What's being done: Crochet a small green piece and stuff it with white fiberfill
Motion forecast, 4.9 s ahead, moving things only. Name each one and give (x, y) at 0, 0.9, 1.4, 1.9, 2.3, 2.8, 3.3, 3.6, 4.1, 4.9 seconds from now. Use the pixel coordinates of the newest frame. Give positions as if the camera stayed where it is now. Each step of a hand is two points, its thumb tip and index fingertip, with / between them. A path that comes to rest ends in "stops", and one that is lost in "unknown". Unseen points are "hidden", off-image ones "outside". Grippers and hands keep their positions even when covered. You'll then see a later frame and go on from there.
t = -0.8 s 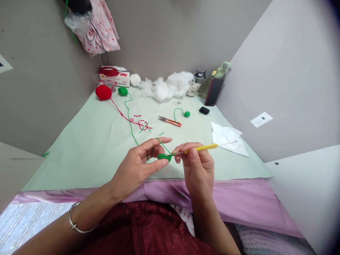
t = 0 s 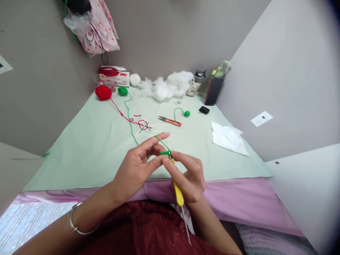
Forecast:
yellow-handled crochet hook: (179, 195) (207, 149) (205, 156) (213, 162) (210, 176) (211, 170) (199, 181) (202, 158) (204, 155) (203, 151)
small green crochet piece: (165, 154) (165, 158) (168, 157) (164, 154) (163, 154) (164, 155) (166, 157) (165, 152) (168, 158) (170, 160)
left hand: (170, 155)/(170, 137) (167, 154)/(174, 140) (168, 154)/(172, 141) (166, 154)/(169, 140) (165, 155)/(168, 141) (166, 155)/(167, 140) (168, 151)/(170, 137) (167, 151)/(167, 133) (166, 155)/(173, 141) (173, 160)/(177, 142)
right hand: (169, 168)/(161, 164) (195, 148)/(187, 151) (186, 152)/(178, 153) (188, 158)/(178, 156) (182, 164)/(174, 160) (185, 162)/(176, 160) (179, 161)/(169, 157) (180, 153)/(171, 151) (186, 152)/(178, 153) (187, 149)/(178, 153)

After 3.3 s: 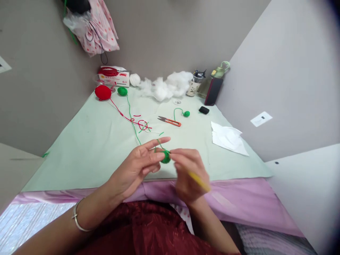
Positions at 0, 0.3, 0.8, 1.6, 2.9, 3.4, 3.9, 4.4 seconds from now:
yellow-handled crochet hook: (198, 181) (202, 158) (204, 155) (202, 150) (197, 188) (211, 156) (206, 147) (206, 150)
left hand: (167, 151)/(169, 137) (167, 151)/(166, 133) (166, 154)/(172, 141) (172, 160)/(176, 141) (165, 155)/(171, 146) (167, 152)/(169, 136) (168, 156)/(174, 140) (169, 156)/(173, 142)
right hand: (178, 161)/(169, 157) (179, 153)/(171, 151) (186, 151)/(178, 152) (186, 149)/(177, 153) (173, 165)/(166, 161) (190, 153)/(181, 154) (193, 147)/(185, 151) (190, 148)/(183, 151)

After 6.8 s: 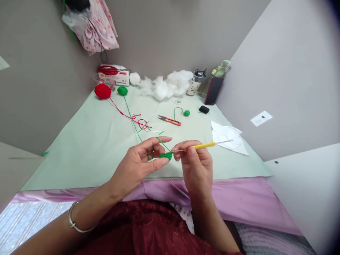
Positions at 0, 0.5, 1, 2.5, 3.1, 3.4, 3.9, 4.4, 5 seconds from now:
yellow-handled crochet hook: (203, 146) (211, 158) (191, 197) (206, 150) (192, 200) (206, 159) (211, 162) (200, 147) (203, 149)
small green crochet piece: (166, 156) (163, 155) (167, 163) (165, 159) (164, 157) (163, 157) (165, 156) (165, 158) (165, 160)
right hand: (189, 145)/(181, 149) (188, 155)/(178, 155) (173, 165)/(164, 160) (189, 150)/(179, 155) (171, 168)/(165, 163) (184, 155)/(174, 156) (189, 156)/(180, 156) (191, 146)/(184, 150) (192, 148)/(182, 152)

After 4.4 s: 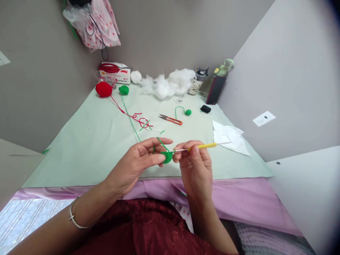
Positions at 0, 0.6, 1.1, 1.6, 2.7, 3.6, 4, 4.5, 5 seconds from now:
yellow-handled crochet hook: (203, 147) (206, 149) (215, 160) (203, 186) (182, 194) (207, 159) (207, 153) (207, 151) (200, 180)
small green crochet piece: (167, 157) (167, 159) (165, 155) (162, 151) (169, 153) (166, 152) (166, 154) (167, 157) (170, 159)
left hand: (169, 156)/(173, 142) (169, 155)/(172, 138) (164, 156)/(168, 139) (165, 152)/(165, 146) (173, 153)/(171, 134) (171, 154)/(173, 134) (174, 156)/(169, 130) (174, 159)/(172, 133) (173, 153)/(174, 136)
right hand: (194, 145)/(186, 149) (194, 148)/(185, 152) (192, 155)/(183, 155) (176, 166)/(170, 160) (168, 165)/(165, 158) (185, 154)/(179, 153) (189, 150)/(182, 151) (191, 149)/(183, 152) (181, 159)/(174, 155)

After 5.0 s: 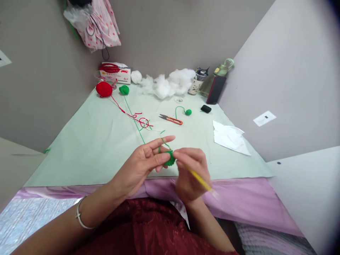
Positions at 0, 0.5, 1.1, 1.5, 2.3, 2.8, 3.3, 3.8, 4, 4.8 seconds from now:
yellow-handled crochet hook: (200, 179) (207, 153) (212, 156) (179, 190) (209, 151) (199, 193) (212, 155) (209, 150) (204, 149) (195, 173)
small green crochet piece: (170, 159) (169, 156) (164, 153) (164, 153) (166, 155) (163, 152) (167, 159) (165, 160) (168, 160) (168, 156)
left hand: (173, 153)/(174, 136) (170, 152)/(177, 139) (167, 155)/(172, 140) (170, 156)/(173, 142) (169, 153)/(171, 137) (167, 154)/(168, 136) (171, 154)/(175, 140) (171, 157)/(177, 140) (173, 160)/(177, 141) (172, 149)/(170, 131)
right hand: (181, 158)/(175, 155) (187, 149)/(181, 150) (190, 152)/(180, 153) (169, 163)/(161, 159) (192, 149)/(183, 151) (172, 166)/(165, 161) (192, 152)/(184, 153) (194, 148)/(187, 152) (193, 148)/(184, 153) (178, 154)/(171, 152)

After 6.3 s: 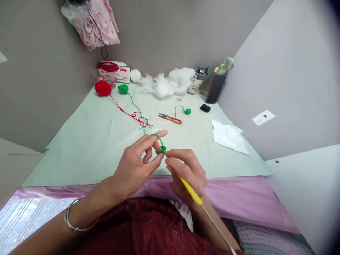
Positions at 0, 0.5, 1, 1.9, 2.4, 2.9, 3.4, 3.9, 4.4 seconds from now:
yellow-handled crochet hook: (192, 193) (197, 189) (205, 172) (201, 156) (198, 184) (206, 153) (206, 153) (206, 148) (214, 165)
small green crochet piece: (161, 150) (164, 149) (163, 155) (166, 157) (169, 159) (162, 158) (165, 157) (167, 161) (164, 157)
left hand: (165, 154)/(169, 146) (163, 152)/(167, 134) (170, 152)/(171, 135) (170, 155)/(175, 139) (175, 155)/(174, 136) (170, 158)/(177, 139) (171, 160)/(176, 139) (170, 160)/(176, 140) (165, 159)/(172, 144)
right hand: (171, 164)/(162, 163) (173, 163)/(165, 160) (181, 159)/(173, 156) (181, 151)/(173, 150) (174, 160)/(170, 156) (190, 153)/(183, 156) (189, 151)/(181, 151) (193, 148)/(184, 154) (186, 162)/(177, 162)

